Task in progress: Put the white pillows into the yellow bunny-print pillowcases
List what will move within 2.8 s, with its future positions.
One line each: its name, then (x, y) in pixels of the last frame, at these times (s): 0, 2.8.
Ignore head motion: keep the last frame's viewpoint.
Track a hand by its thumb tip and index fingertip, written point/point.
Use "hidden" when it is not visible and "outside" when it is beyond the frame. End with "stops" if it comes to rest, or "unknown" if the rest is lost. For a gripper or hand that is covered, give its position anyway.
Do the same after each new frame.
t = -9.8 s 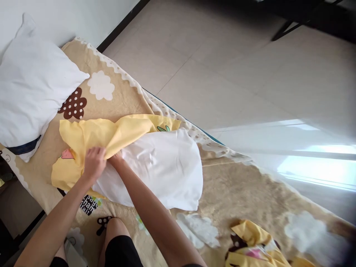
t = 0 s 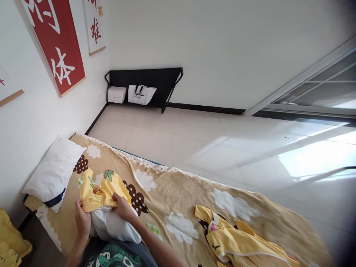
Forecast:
white pillow: (113, 222) (114, 193)
yellow bunny-print pillowcase: (104, 191) (113, 164)
left hand: (84, 207)/(82, 200) (85, 182)/(85, 185)
right hand: (116, 208)/(114, 203) (131, 179)/(131, 181)

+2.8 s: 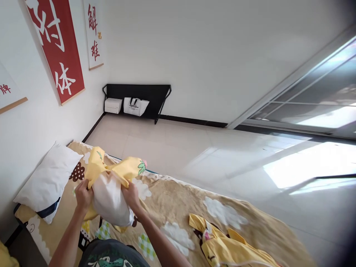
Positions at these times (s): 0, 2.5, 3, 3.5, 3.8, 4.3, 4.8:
white pillow: (111, 197) (118, 230) (117, 215) (112, 208) (114, 205) (107, 212) (109, 215)
yellow bunny-print pillowcase: (111, 169) (113, 210) (113, 201) (107, 197) (106, 202) (110, 198) (108, 199)
left hand: (83, 186)/(83, 189) (84, 200)/(82, 208) unknown
right hand: (128, 183)/(127, 185) (162, 233)/(160, 235) (140, 201)/(141, 206) (137, 204)/(139, 205) (134, 214)/(135, 216) (149, 221)/(148, 215) (149, 220)/(148, 218)

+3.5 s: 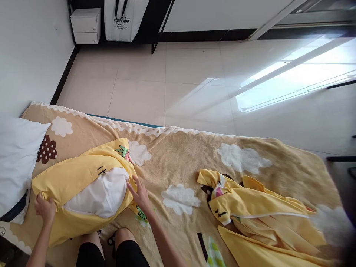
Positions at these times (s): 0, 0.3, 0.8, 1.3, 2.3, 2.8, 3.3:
white pillow: (95, 194) (94, 196) (89, 198) (93, 199) (92, 200) (90, 196) (87, 193)
yellow bunny-print pillowcase: (86, 182) (87, 184) (89, 182) (88, 182) (89, 182) (89, 177) (79, 177)
left hand: (54, 194)/(48, 189) (108, 198)/(116, 189) (115, 200)/(115, 186) (130, 205)/(133, 193) (137, 207)/(144, 200) unknown
right hand: (128, 182)/(131, 177) (125, 191)/(127, 189) (148, 202)/(145, 191) (147, 203)/(146, 197) (147, 202)/(147, 199) (142, 212)/(137, 204) (131, 189)/(130, 187)

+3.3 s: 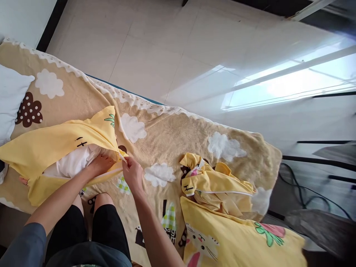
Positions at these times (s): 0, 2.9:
left hand: (108, 165)/(114, 164) (126, 171)/(125, 171)
right hand: (123, 161)/(121, 159) (126, 175)/(127, 181)

